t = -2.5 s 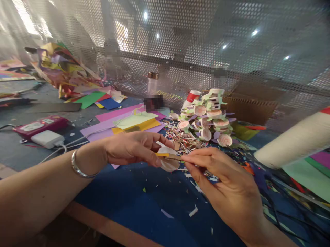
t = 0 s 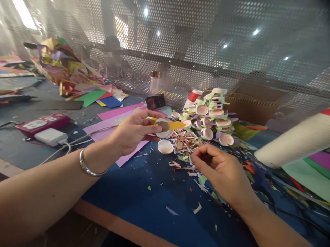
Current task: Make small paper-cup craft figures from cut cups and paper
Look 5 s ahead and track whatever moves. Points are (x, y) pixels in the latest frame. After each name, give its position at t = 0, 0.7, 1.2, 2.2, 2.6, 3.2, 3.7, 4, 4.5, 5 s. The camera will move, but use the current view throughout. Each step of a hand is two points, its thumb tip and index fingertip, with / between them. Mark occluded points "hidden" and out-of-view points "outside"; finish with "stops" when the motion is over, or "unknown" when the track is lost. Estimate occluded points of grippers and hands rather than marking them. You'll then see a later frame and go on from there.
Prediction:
white cut cup base with yellow smiley strip: (163, 128) (165, 128) (164, 129) (160, 124) (162, 126) (170, 151) stops
plain white cut cup base: (165, 147) (165, 147) (165, 147) (165, 147) (161, 161) (182, 151) (181, 153) stops
left hand: (163, 128)/(163, 118) (166, 128)/(163, 121) (164, 128)/(162, 120) (159, 123)/(159, 117) (162, 129)/(162, 120) (182, 166)/(184, 149) (179, 165)/(183, 148) (179, 165)/(182, 148) (177, 166)/(181, 152) (180, 161)/(180, 150)
right hand: (192, 156)/(193, 161) (193, 154)/(192, 162) (184, 157)/(182, 160) (165, 145)/(166, 151) (160, 168)/(159, 155) (184, 157)/(180, 141) (184, 160)/(180, 142) (186, 162)/(180, 143) (185, 162)/(179, 145) (183, 161)/(179, 143)

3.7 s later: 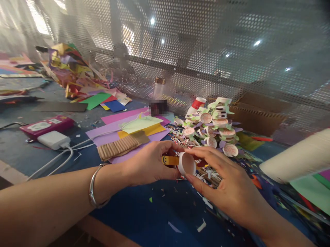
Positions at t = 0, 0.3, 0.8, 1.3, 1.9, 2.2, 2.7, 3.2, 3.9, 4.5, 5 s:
white cut cup base with yellow smiley strip: (174, 161) (174, 161) (175, 162) (174, 160) (177, 158) (177, 158) (177, 157) (178, 157) (179, 156) (182, 162) (183, 162)
left hand: (183, 177)/(188, 158) (184, 176)/(186, 158) (182, 177)/(186, 162) (184, 172)/(185, 160) (185, 172)/(182, 145) (186, 168)/(183, 144) (181, 168)/(184, 144) (182, 172)/(183, 142) (188, 160)/(185, 147) (191, 178)/(191, 160) (194, 175)/(195, 163)

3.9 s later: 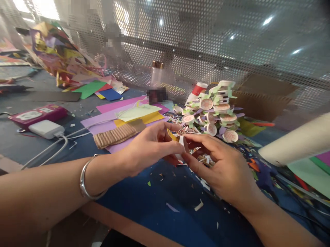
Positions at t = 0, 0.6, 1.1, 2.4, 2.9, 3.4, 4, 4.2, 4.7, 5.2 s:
white cut cup base with yellow smiley strip: (176, 141) (180, 147) (181, 147) (178, 142) (178, 139) (177, 137) (177, 140) stops
plain white cut cup base: (183, 145) (187, 148) (187, 148) (185, 143) (184, 141) (184, 139) (184, 141) stops
left hand: (186, 145)/(183, 132) (188, 162)/(189, 144) (192, 159)/(193, 147) (193, 149)/(195, 145) (187, 138)/(179, 137) (189, 142)/(176, 137) (188, 146)/(178, 139) (189, 145)/(178, 138) (186, 153)/(176, 138) (186, 151)/(177, 137)
right hand: (183, 152)/(182, 139) (187, 154)/(184, 138) (189, 154)/(185, 141) (187, 155)/(181, 138) (186, 152)/(182, 141) (186, 151)/(186, 150) (186, 152)/(186, 156) (187, 152)/(186, 157) (186, 155)/(182, 154) (186, 152)/(183, 158)

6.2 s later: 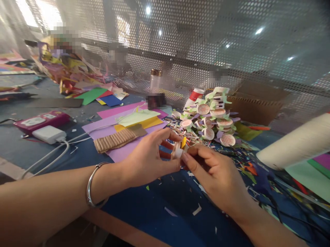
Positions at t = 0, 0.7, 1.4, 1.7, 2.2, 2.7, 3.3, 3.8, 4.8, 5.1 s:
white cut cup base with yellow smiley strip: (177, 148) (178, 149) (179, 155) (180, 156) (178, 143) (180, 146) (182, 144) (179, 143) (173, 142) (173, 142)
plain white cut cup base: (179, 154) (182, 152) (180, 161) (181, 162) (178, 150) (182, 157) (185, 152) (181, 154) (177, 153) (177, 153)
left hand: (185, 163)/(181, 146) (182, 158)/(187, 161) (191, 158)/(186, 161) (192, 160)/(186, 161) (190, 153)/(184, 146) (185, 155)/(187, 149) (187, 154)/(195, 146) (189, 147)/(191, 145) (190, 146)/(190, 145) (187, 145)/(187, 145)
right hand: (184, 154)/(184, 163) (184, 155)/(183, 165) (190, 145)/(190, 150) (193, 145)/(192, 152) (191, 152)/(188, 148) (197, 153)/(190, 149) (201, 152)/(194, 148) (198, 152)/(189, 148) (193, 157)/(182, 152) (194, 157)/(183, 152)

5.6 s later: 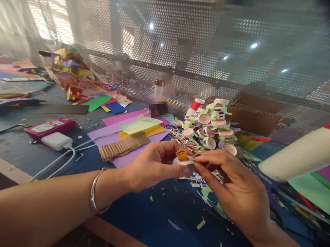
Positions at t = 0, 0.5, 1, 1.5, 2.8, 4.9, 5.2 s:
white cut cup base with yellow smiley strip: (181, 157) (186, 157) (184, 158) (176, 149) (175, 153) (185, 157) (184, 157)
plain white cut cup base: (185, 166) (188, 164) (187, 167) (184, 156) (183, 160) (181, 166) (183, 165)
left hand: (197, 172)/(196, 162) (198, 169)/(198, 162) (193, 159)/(182, 159) (190, 159)/(182, 151) (188, 168)/(180, 154) (186, 174)/(181, 162) (188, 171)/(185, 163)
right hand: (199, 163)/(195, 163) (200, 165)/(197, 156) (197, 160)/(195, 160) (193, 162)/(189, 159) (195, 162)/(193, 162) (202, 168)/(202, 163) (199, 168)/(194, 164)

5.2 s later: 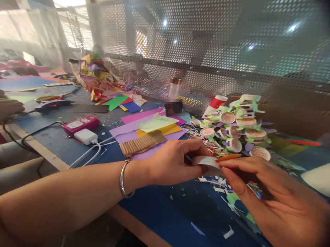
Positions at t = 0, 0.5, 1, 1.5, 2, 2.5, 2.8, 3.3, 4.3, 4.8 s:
white cut cup base with yellow smiley strip: (209, 158) (217, 159) (217, 169) (214, 172) (213, 174) (207, 167) (202, 173) (196, 174) (212, 165) (215, 164)
plain white cut cup base: (207, 166) (215, 169) (225, 177) (224, 178) (224, 177) (216, 167) (213, 175) (209, 174) (221, 171) (223, 169)
left hand: (214, 174)/(209, 165) (223, 165)/(233, 168) (225, 169)/(233, 162) (225, 165)/(224, 165) (223, 157)/(230, 171) (208, 149)/(223, 169) (214, 155)/(223, 176) (210, 157)/(222, 177) (221, 166)/(217, 156) (223, 167)/(213, 154)
right hand: (227, 171)/(221, 167) (231, 172)/(225, 164) (244, 177)/(236, 167) (240, 174)/(232, 169) (233, 169)/(226, 164) (222, 163)/(216, 160) (229, 155)/(220, 154) (230, 159)/(225, 166) (217, 175)/(225, 158) (219, 176)/(228, 156)

